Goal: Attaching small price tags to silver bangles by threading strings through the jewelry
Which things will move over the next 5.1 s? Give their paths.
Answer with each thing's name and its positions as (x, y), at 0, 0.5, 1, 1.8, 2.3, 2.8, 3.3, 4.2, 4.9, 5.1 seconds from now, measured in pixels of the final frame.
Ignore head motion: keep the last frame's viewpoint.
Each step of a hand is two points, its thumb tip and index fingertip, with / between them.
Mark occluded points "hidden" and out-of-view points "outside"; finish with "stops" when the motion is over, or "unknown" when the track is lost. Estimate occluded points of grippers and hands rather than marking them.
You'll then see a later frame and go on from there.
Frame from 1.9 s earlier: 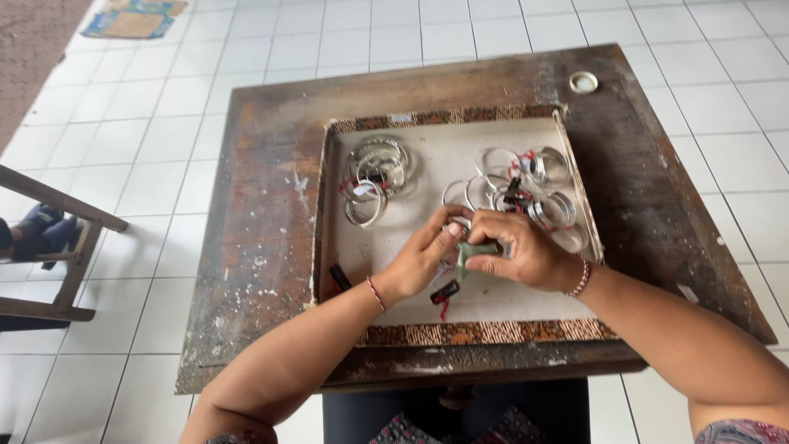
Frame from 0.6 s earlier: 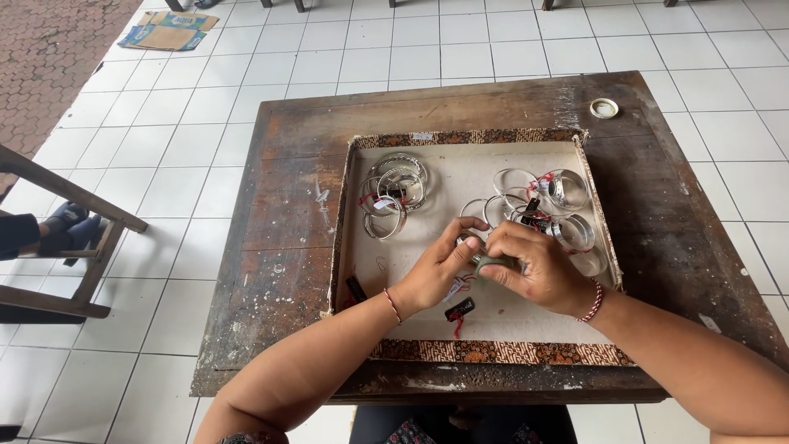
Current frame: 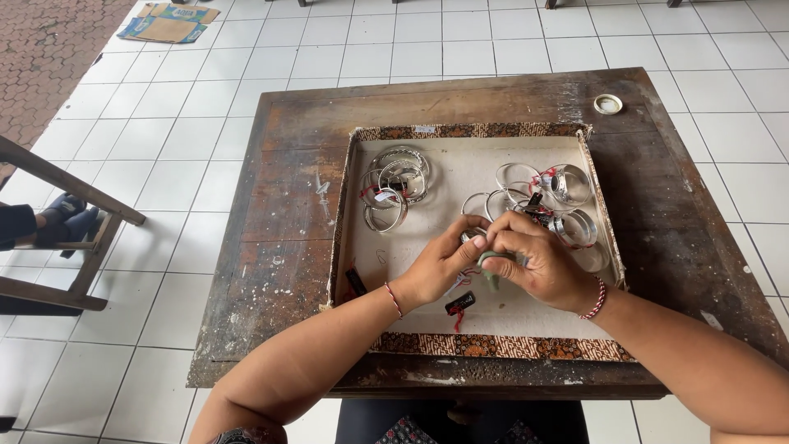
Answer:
small green polishing cloth: (492, 264) (493, 270) (495, 268) (494, 256) (499, 260) (500, 254) (503, 255) (499, 260) (485, 279) (500, 283)
left hand: (486, 239)/(493, 224) (485, 238)/(493, 223) (481, 236)/(490, 221) (479, 232)/(492, 230) (468, 225)/(493, 229) (477, 235)/(490, 227) (474, 232)/(494, 232) (476, 234)/(493, 226) (468, 226)/(488, 218) (478, 236)/(494, 226)
right hand: (484, 262)/(501, 269) (488, 258)/(501, 268) (487, 259)/(496, 265) (485, 259)/(487, 251) (488, 257)/(496, 262) (486, 255)/(497, 257) (491, 256)/(502, 263) (483, 263)/(492, 261) (486, 265)/(496, 272) (486, 265)/(502, 275)

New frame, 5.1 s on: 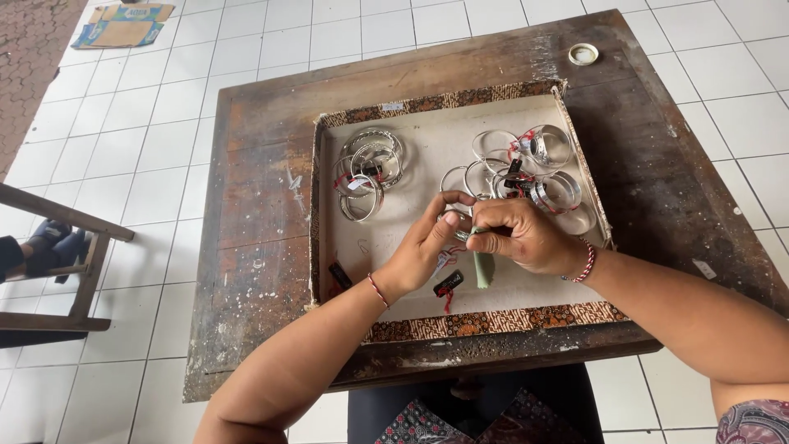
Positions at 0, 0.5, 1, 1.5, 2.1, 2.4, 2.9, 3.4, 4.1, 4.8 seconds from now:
small green polishing cloth: (482, 257) (468, 253) (462, 233) (469, 221) (469, 233) (456, 239) (466, 250) stops
left hand: (454, 212)/(471, 198) (451, 209)/(471, 201) (434, 197)/(460, 193) (436, 199)/(461, 195) (434, 195)/(457, 192) (442, 204)/(461, 196) (456, 221)/(468, 204) (456, 222)/(466, 203) (456, 221)/(464, 195) (450, 214)/(464, 202)
right hand: (465, 241)/(483, 248) (458, 245)/(472, 247) (469, 234)/(465, 224) (489, 206)/(478, 191) (473, 222)/(468, 212) (462, 240)/(468, 234) (465, 244)/(474, 246) (463, 247)/(477, 247) (459, 254)/(478, 248) (460, 251)/(473, 243)

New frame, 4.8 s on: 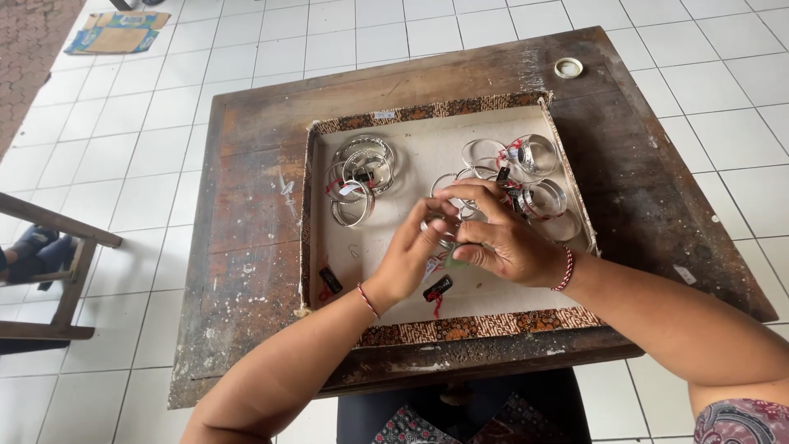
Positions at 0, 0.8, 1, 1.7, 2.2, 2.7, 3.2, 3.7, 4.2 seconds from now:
left hand: (441, 219)/(455, 208) (444, 222)/(450, 206) (438, 214)/(451, 206) (444, 224)/(449, 207) (445, 222)/(451, 206) (429, 209)/(447, 205) (428, 208)/(449, 208) (424, 214)/(449, 212) (433, 215)/(450, 207)

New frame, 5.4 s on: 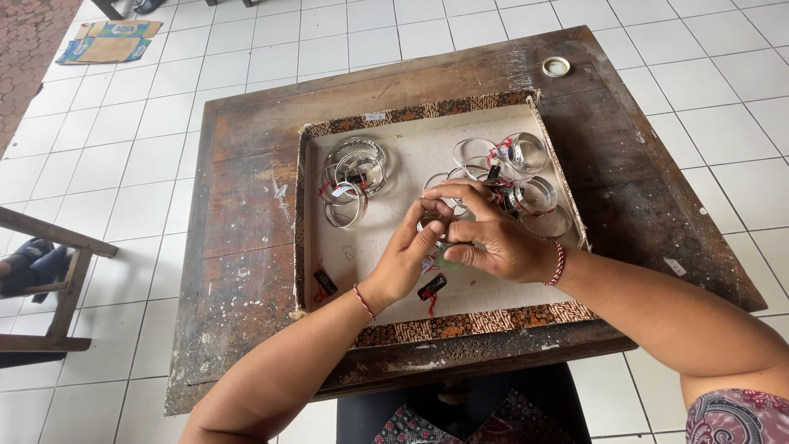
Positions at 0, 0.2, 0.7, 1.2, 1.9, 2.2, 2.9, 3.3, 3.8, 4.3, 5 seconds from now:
left hand: (439, 223)/(449, 210) (419, 212)/(444, 209) (421, 211)/(441, 207) (426, 216)/(444, 207) (422, 217)/(440, 206) (427, 218)/(444, 206) (421, 213)/(444, 203) (417, 211)/(446, 212) (414, 210)/(442, 211) (419, 214)/(443, 214) (439, 225)/(449, 208)

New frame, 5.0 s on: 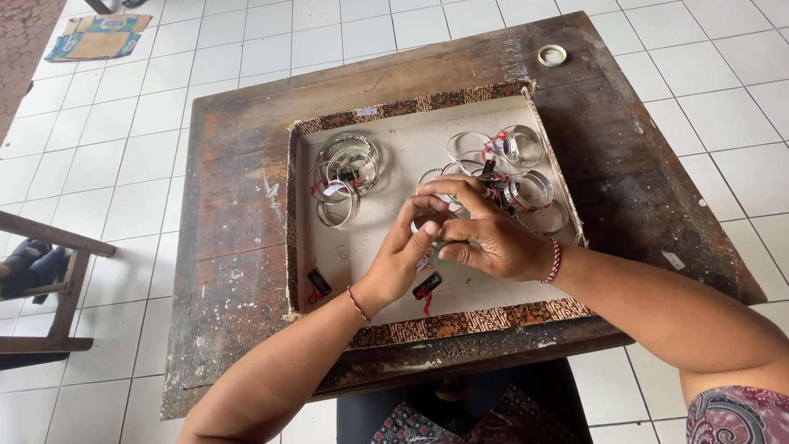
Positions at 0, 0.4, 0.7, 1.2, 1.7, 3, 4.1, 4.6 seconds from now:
left hand: (433, 223)/(443, 206) (427, 220)/(438, 202) (411, 214)/(438, 209) (417, 214)/(443, 208) (422, 215)/(439, 200) (422, 214)/(440, 192) (424, 213)/(443, 190) (436, 218)/(449, 191)
right hand: (437, 254)/(445, 251) (437, 255)/(451, 250) (439, 258)/(449, 251) (437, 261)/(448, 253) (437, 260)/(452, 254) (446, 238)/(457, 240) (442, 243)/(454, 245) (440, 252)/(458, 260)

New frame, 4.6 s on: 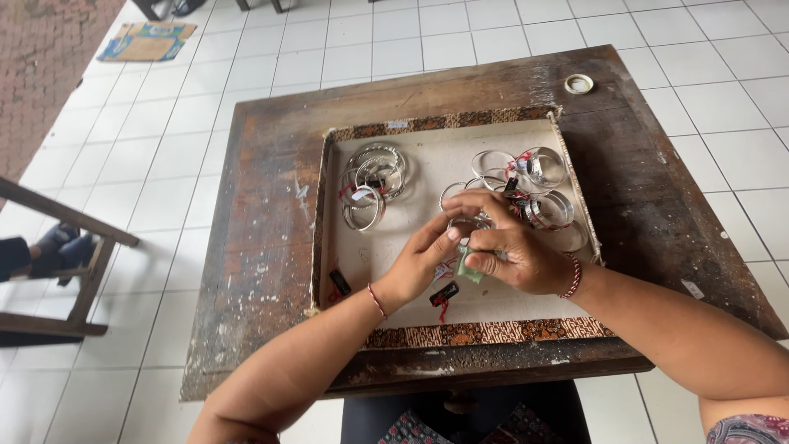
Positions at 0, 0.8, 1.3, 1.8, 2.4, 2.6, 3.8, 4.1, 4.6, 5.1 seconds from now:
small green polishing cloth: (469, 266) (462, 260) (461, 252) (460, 253) (461, 258) (458, 256) (461, 252) (462, 254) (456, 251) (456, 242)
right hand: (462, 259)/(478, 269) (461, 254)/(467, 256) (462, 251)/(472, 253) (463, 250)/(471, 250) (461, 255)/(471, 257) (463, 256)/(473, 256) (465, 251)/(475, 253) (465, 251)/(474, 253) (465, 250)/(475, 252) (465, 250)/(474, 244)

